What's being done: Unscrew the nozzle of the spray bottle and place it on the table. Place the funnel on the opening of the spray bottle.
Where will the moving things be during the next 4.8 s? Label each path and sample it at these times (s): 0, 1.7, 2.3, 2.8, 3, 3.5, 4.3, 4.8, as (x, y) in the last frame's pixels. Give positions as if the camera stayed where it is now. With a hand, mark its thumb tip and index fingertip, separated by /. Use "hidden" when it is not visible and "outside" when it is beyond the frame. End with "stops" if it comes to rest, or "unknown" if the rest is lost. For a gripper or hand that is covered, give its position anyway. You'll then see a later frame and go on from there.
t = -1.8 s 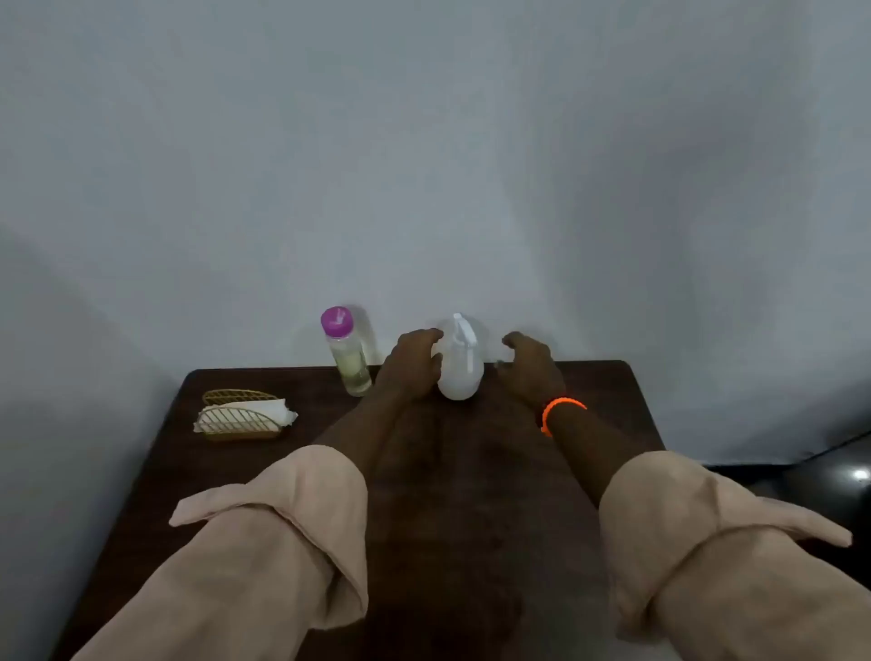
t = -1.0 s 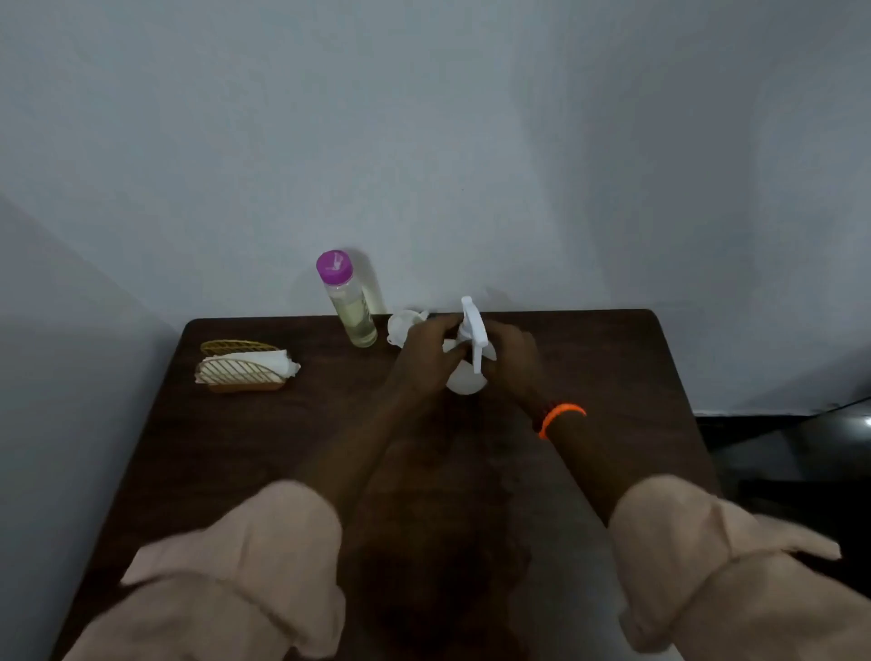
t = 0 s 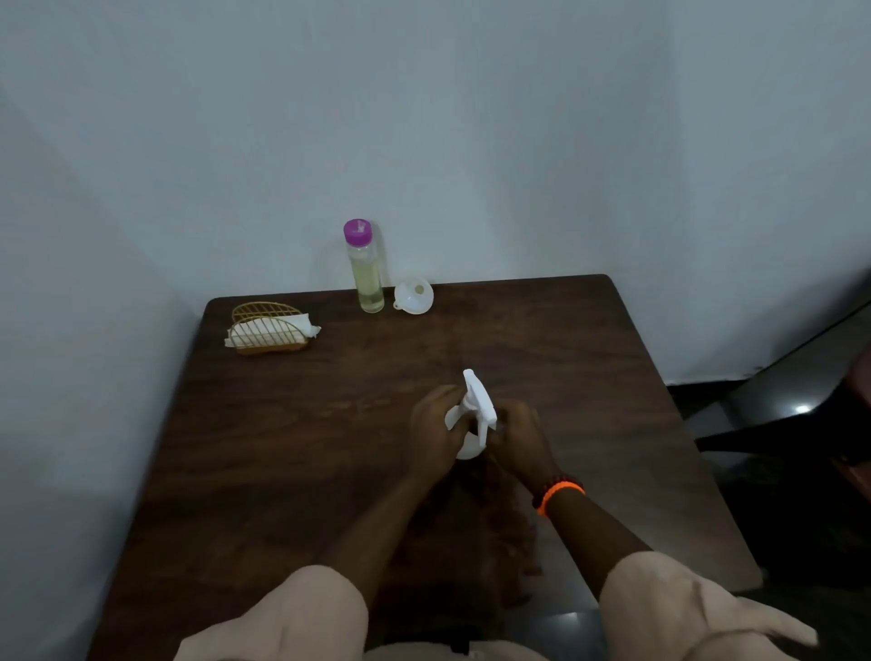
white trigger spray nozzle with tube: (478, 402) (482, 393) (555, 346) (629, 377) (634, 371) (563, 349) (418, 495) (434, 507)
left hand: (471, 408)/(467, 393) (485, 391)/(475, 408) (543, 349)/(551, 323) (608, 368)/(626, 343) (612, 361)/(627, 341) (547, 363)/(558, 324) (404, 526)/(400, 512) (428, 533)/(419, 508)
right hand: (484, 421)/(473, 420) (472, 419)/(468, 415) (461, 422)/(467, 400) (462, 420)/(469, 399) (462, 421)/(473, 403) (464, 423)/(469, 404) (466, 425)/(469, 415) (463, 425)/(467, 406)

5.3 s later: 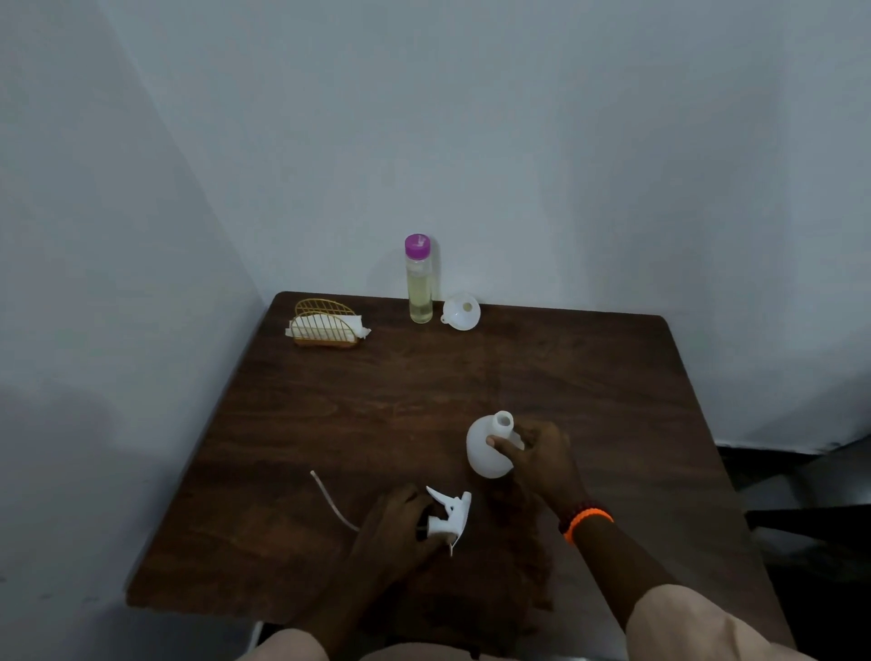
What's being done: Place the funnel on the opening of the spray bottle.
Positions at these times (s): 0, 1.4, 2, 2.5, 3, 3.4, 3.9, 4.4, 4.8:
white plastic funnel: (461, 312) (465, 295) (470, 311) (504, 378) (510, 415) stops
left hand: (456, 531)/(438, 513) (443, 328)/(444, 332) (445, 319)/(444, 314) (466, 386)/(464, 376) (470, 418)/(468, 408) (470, 408)/(468, 401) (466, 404)/(467, 400) (418, 329)/(410, 319) (435, 258)/(406, 233)
right hand: (490, 440)/(496, 423) (484, 303)/(486, 302) (490, 318)/(490, 318) (538, 385)/(532, 379) (543, 420)/(535, 415) (539, 413)/(532, 413) (546, 401)/(539, 417) (511, 319)/(514, 331) (435, 293)/(445, 270)

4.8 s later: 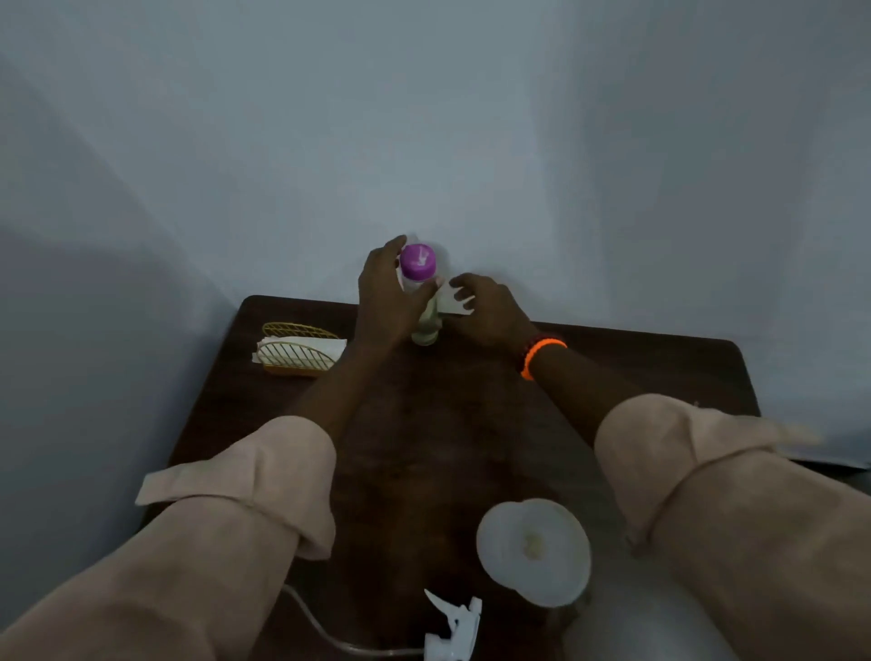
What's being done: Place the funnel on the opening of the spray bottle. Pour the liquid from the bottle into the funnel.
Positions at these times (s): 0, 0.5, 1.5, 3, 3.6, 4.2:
tall clear bottle: (425, 311) (420, 326) (409, 617) outside outside outside
purple screw cap: (418, 262) (415, 276) (403, 612) outside outside (393, 533)
left hand: (442, 282)/(403, 243) (429, 293)/(403, 254) outside/(397, 608) outside outside (405, 562)/(388, 517)
right hand: (442, 324)/(456, 287) (417, 326)/(419, 288) outside/(398, 650) outside outside outside

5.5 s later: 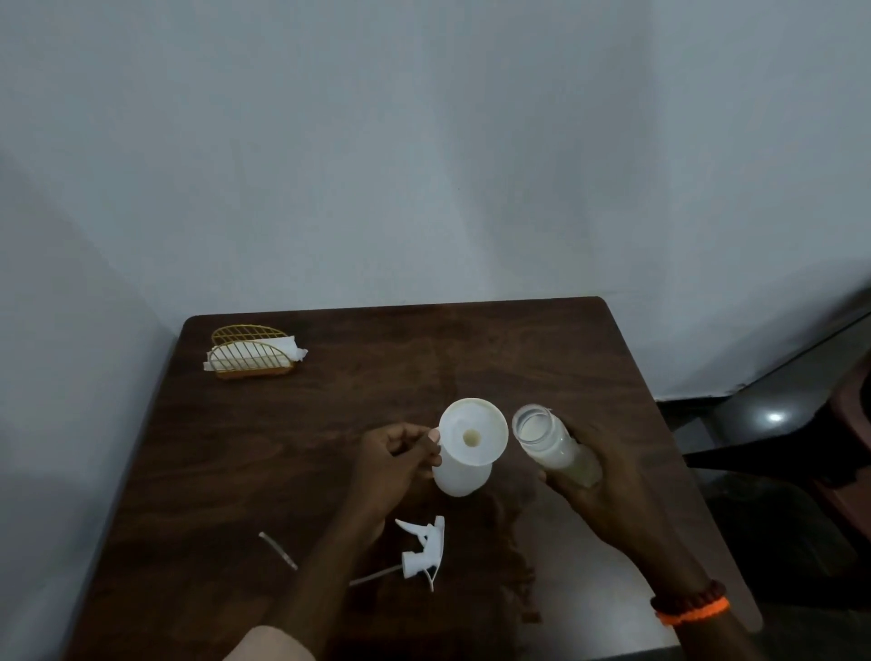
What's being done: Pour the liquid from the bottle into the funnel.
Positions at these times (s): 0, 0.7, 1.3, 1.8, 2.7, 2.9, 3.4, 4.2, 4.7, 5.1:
tall clear bottle: (558, 446) (561, 420) (568, 417) (570, 417) (577, 409) (577, 407) (578, 403) (580, 398) stops
right hand: (536, 478)/(547, 418) (554, 449)/(540, 388) (551, 448)/(530, 388) (552, 448)/(529, 390) (560, 438)/(535, 383) (560, 437)/(536, 381) (565, 436)/(537, 381) (568, 430)/(539, 376) stops

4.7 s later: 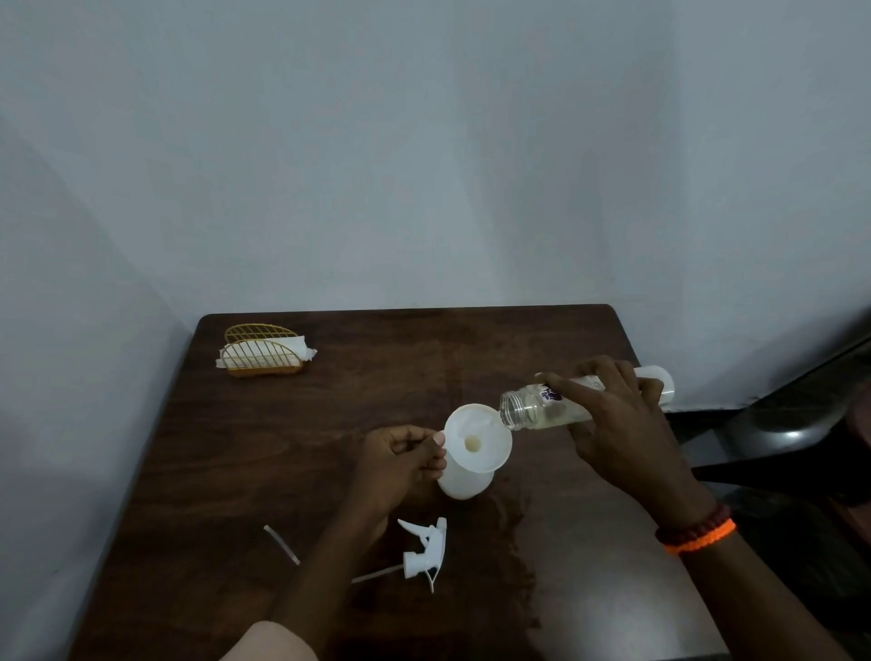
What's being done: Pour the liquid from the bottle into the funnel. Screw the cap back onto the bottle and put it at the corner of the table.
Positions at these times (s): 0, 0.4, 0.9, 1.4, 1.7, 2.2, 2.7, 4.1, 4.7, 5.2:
tall clear bottle: (585, 399) (586, 397) (586, 396) (587, 393) (588, 390) (588, 389) (588, 390) (559, 488) (521, 552) (515, 589)
purple screw cap: hidden hidden hidden hidden hidden hidden hidden (379, 479) (491, 539) (505, 562)
left hand: (440, 438)/(443, 441) (440, 436)/(443, 441) (441, 435)/(444, 440) (442, 436)/(445, 439) (442, 436)/(443, 439) (441, 436)/(444, 439) (440, 437)/(443, 439) (386, 497)/(375, 458) (519, 578)/(500, 509) (516, 596)/(524, 522)
right hand: (571, 431)/(543, 378) (570, 430)/(544, 377) (571, 428)/(543, 375) (570, 426)/(543, 374) (571, 425)/(545, 373) (572, 420)/(545, 371) (573, 423)/(545, 373) (535, 515)/(556, 457) (503, 578)/(513, 529) (492, 594)/(503, 539)

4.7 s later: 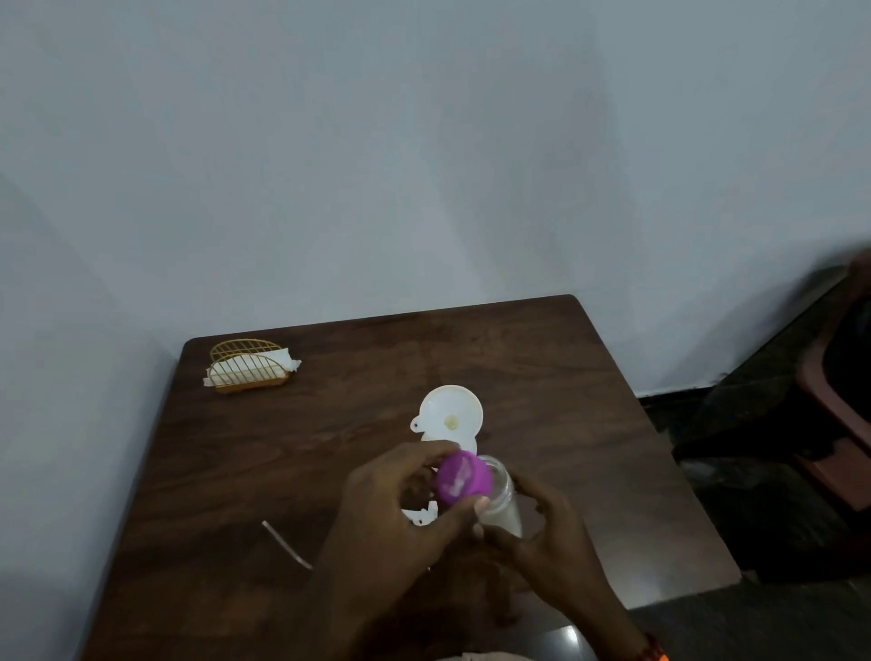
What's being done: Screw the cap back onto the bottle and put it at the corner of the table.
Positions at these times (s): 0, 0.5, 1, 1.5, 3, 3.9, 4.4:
tall clear bottle: (499, 506) (496, 537) (485, 534) (477, 527) (450, 547) (345, 544) (289, 261)
purple screw cap: (463, 478) (478, 500) (467, 493) (455, 485) (433, 497) (326, 466) (274, 182)
left hand: (488, 506)/(468, 453) (490, 529)/(491, 464) (544, 555)/(528, 474) (492, 511)/(457, 435) (452, 529)/(423, 465) (346, 508)/(318, 432) (296, 200)/(264, 161)
right hand: (486, 533)/(490, 485) (478, 549)/(481, 493) (479, 543)/(467, 494) (456, 540)/(465, 482) (435, 561)/(437, 503) (333, 539)/(338, 480) (294, 270)/(293, 203)

